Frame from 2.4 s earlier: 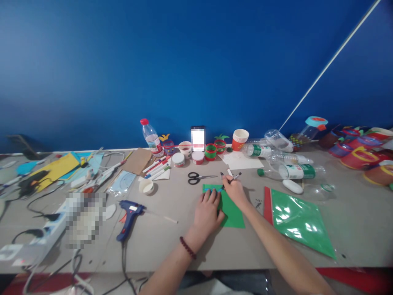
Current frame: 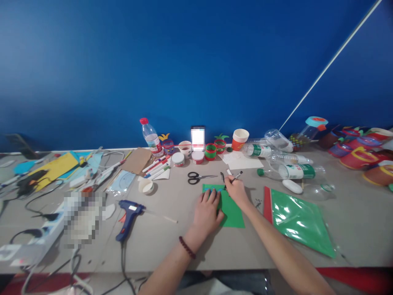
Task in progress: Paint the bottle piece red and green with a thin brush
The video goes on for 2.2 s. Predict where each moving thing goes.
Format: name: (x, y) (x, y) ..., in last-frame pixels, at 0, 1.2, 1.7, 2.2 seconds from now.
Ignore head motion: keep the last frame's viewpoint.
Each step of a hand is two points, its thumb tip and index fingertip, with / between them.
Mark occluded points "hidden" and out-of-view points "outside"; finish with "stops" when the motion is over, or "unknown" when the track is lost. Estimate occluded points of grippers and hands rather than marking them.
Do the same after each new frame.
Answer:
left hand: (221, 210)/(220, 193) (218, 207)/(220, 192) stops

